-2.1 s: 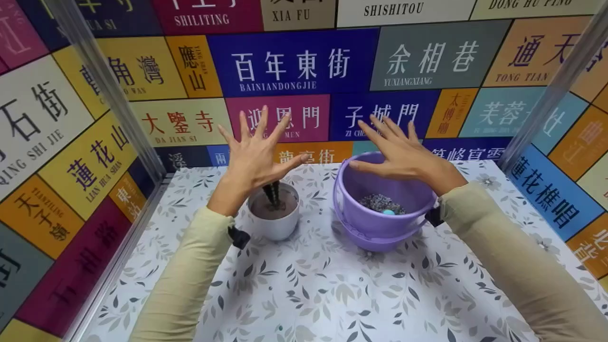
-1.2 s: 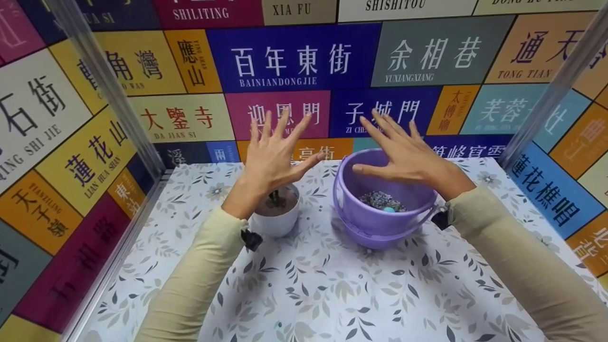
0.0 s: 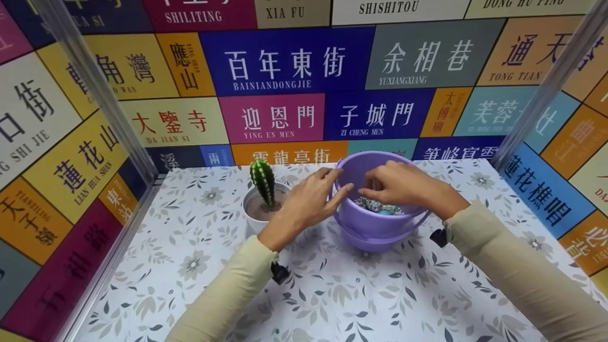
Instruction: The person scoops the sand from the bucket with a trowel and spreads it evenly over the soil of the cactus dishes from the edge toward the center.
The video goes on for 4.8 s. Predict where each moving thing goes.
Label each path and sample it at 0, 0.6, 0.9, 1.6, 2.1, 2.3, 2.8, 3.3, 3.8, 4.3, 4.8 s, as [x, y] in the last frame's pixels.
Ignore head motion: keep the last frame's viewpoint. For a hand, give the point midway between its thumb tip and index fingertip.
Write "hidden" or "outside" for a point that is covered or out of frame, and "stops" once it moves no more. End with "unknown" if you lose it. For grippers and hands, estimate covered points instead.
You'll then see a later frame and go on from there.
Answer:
light blue plastic trowel: [384, 212] hidden hidden [381, 201] [383, 202] [386, 200] [385, 196] [383, 197] [382, 197] [380, 200] [376, 201]
right hand: [371, 191] [377, 208] [389, 208] [413, 197] [410, 194] [408, 192] [406, 184] [405, 185] [403, 185] [402, 193] [397, 197]

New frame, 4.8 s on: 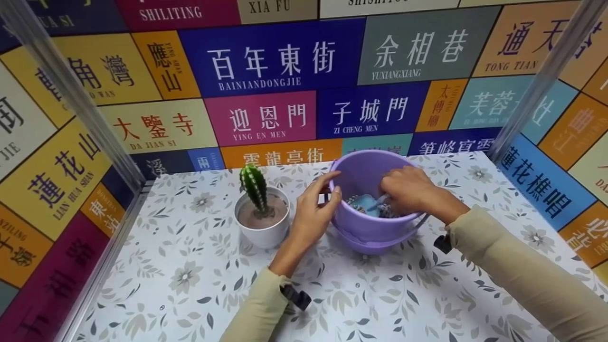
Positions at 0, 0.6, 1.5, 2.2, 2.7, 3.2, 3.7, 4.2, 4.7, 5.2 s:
light blue plastic trowel: [373, 202] [369, 202] [368, 191] [373, 188] [370, 184] [359, 179] [338, 182] [321, 185] [308, 185] [306, 184]
left hand: [346, 176] [346, 176] [346, 176] [342, 173] [325, 163] [277, 154] [251, 177] [265, 197] stops
right hand: [395, 197] [386, 198] [391, 186] [398, 183] [397, 179] [384, 175] [364, 177] [344, 180] [333, 178] [329, 178]

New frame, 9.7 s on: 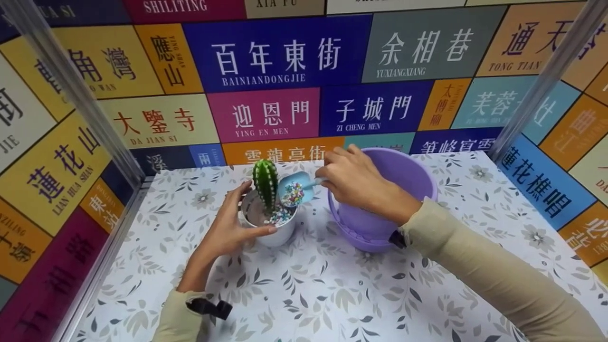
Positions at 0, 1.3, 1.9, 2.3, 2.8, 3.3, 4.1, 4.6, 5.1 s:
light blue plastic trowel: [302, 185] [303, 181] [310, 173] [336, 165] [375, 164] [381, 184] [374, 197] stops
left hand: [268, 199] [273, 202] [268, 195] [255, 174] [296, 181] [354, 193] [356, 179] stops
right hand: [326, 176] [326, 171] [333, 168] [362, 164] [402, 166] [403, 177] [392, 181] [398, 184] [393, 195]

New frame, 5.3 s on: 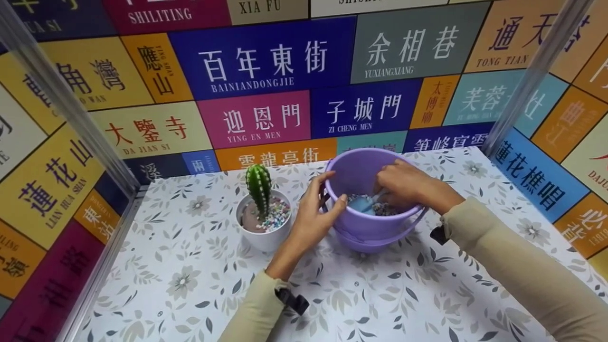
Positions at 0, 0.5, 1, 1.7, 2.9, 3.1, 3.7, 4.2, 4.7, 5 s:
light blue plastic trowel: [366, 201] [365, 200] [365, 196] [367, 188] [361, 180] [351, 181] [325, 181] [315, 183] [312, 181] [309, 181]
left hand: [346, 180] [347, 180] [346, 180] [346, 178] [297, 158] [270, 154] [261, 177] [270, 196] [272, 202] [271, 204]
right hand: [383, 195] [381, 194] [384, 187] [391, 180] [385, 175] [376, 175] [348, 174] [338, 177] [333, 175] [330, 174]

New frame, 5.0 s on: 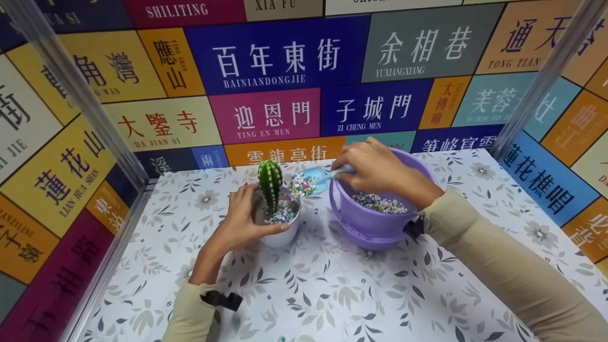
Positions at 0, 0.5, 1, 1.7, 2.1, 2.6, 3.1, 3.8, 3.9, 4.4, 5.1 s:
light blue plastic trowel: [319, 178] [316, 178] [314, 178] [310, 181] [309, 181] [309, 180] [309, 179] [309, 179] [309, 179] [308, 179] [302, 178]
right hand: [340, 171] [337, 170] [336, 171] [334, 172] [332, 173] [332, 170] [333, 170] [332, 169] [332, 169] [331, 170] [324, 168]

